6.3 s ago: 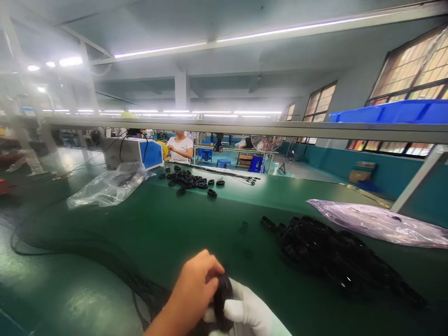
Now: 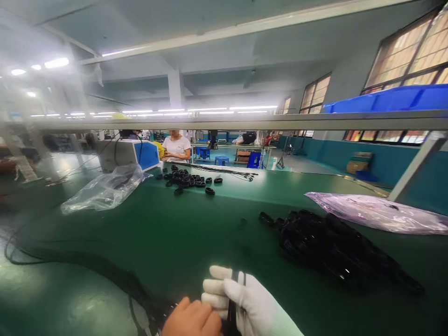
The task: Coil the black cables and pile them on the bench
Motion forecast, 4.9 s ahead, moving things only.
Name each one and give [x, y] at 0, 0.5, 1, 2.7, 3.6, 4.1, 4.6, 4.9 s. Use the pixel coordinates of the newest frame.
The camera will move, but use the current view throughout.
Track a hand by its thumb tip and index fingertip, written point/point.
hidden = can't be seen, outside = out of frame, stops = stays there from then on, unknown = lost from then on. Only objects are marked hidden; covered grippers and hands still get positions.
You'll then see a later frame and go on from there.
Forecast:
black cable: [232, 303] [218, 300] [232, 298] [222, 323] [223, 325] [222, 316] [216, 313] [215, 315]

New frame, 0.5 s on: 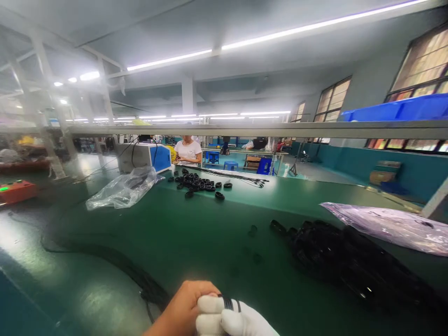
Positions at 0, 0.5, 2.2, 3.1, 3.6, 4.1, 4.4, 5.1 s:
black cable: [228, 304] [243, 303] [233, 326] [235, 326] [235, 317] [228, 313] [227, 316] [227, 320]
left hand: [213, 298]/[219, 308] [219, 313]/[220, 331] [219, 318]/[227, 317] [229, 313]/[242, 315] [217, 302]/[236, 303] [214, 294]/[223, 285] [217, 296]/[218, 294] [220, 302]/[219, 294]

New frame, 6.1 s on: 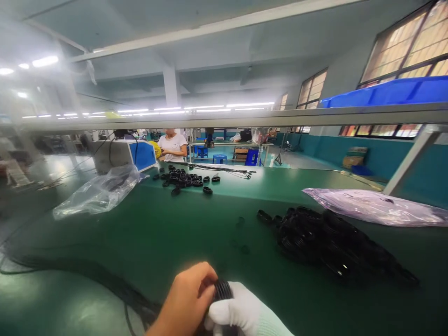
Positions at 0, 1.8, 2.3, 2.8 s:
black cable: [223, 299] [221, 299] [238, 294] [226, 295]
left hand: [204, 284]/[212, 281] [216, 335]/[228, 282] [205, 302]/[209, 314] [211, 290]/[232, 277]

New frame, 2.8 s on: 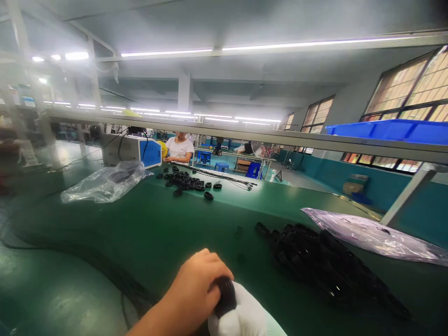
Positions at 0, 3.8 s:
left hand: [210, 289]/[232, 280] [126, 224]/[138, 227]
right hand: [220, 317]/[208, 290] [214, 256]/[185, 281]

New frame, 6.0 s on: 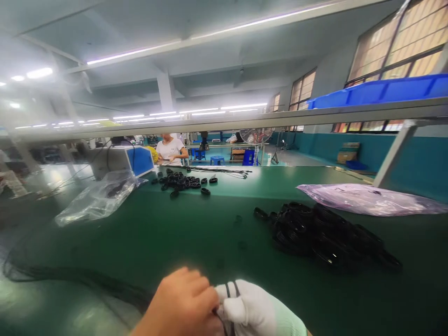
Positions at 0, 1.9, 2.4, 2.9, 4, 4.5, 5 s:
black cable: [230, 303] [218, 312] [222, 292] [228, 288] [217, 313] [217, 310] [217, 306]
left hand: [218, 311]/[208, 319] [211, 314]/[204, 321] [198, 293]/[207, 301] [210, 301]/[207, 317] [207, 319]/[209, 307] unknown
right hand: [223, 302]/[205, 302] [209, 317]/[202, 312] [221, 285]/[213, 282] [223, 270]/[214, 261] unknown

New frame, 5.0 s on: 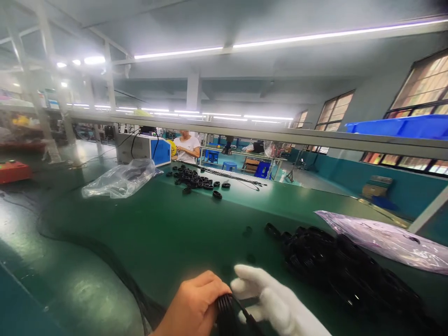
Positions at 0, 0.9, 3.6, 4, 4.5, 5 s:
black cable: [228, 313] [223, 316] [230, 303] [246, 301] [248, 296] [233, 290]
left hand: [220, 298]/[236, 307] [212, 299]/[220, 293] outside/[236, 295] [220, 304]/[219, 318] [224, 279]/[239, 261] [232, 283]/[234, 270]
right hand: [242, 303]/[232, 273] [215, 312]/[200, 316] [216, 311]/[213, 277] [232, 319]/[231, 289] [251, 320]/[227, 281] [235, 282]/[223, 263]

